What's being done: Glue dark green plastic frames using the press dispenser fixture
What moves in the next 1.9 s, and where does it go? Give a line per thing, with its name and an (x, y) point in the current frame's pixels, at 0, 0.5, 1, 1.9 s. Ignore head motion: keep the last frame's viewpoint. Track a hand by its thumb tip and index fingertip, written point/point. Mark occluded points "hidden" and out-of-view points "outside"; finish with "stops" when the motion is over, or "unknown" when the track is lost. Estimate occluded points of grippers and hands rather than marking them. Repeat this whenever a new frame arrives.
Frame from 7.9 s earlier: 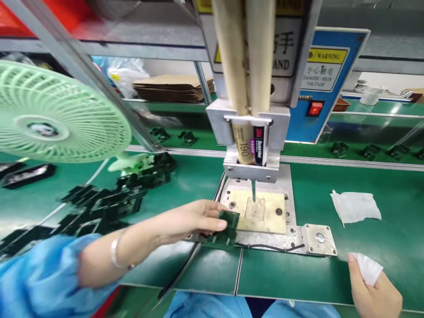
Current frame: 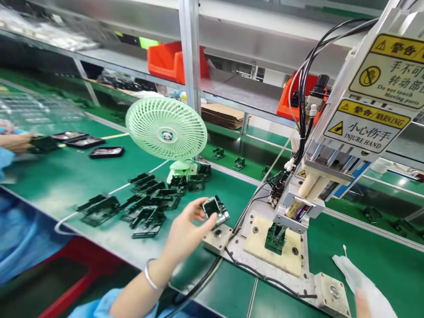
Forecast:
dark green plastic frame: (215, 211) (225, 207) stops
left hand: (216, 214)/(208, 201) (211, 206)/(204, 195) (223, 226)/(222, 223) (241, 230)/(240, 218)

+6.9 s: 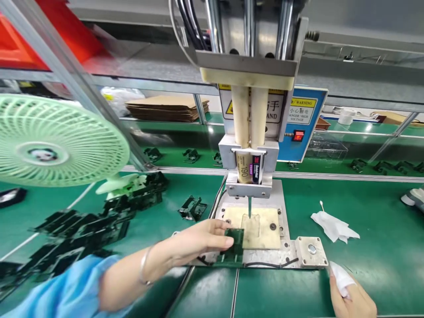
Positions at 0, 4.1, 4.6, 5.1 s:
dark green plastic frame: (233, 245) (250, 223) stops
crumpled white wipe: (342, 278) (343, 211) (326, 204) (325, 202)
cotton swab: (322, 207) (325, 195) (314, 199) (311, 208)
right hand: (334, 277)/(335, 277) (326, 210)/(325, 207) (319, 208)/(318, 209) (321, 204)/(322, 206)

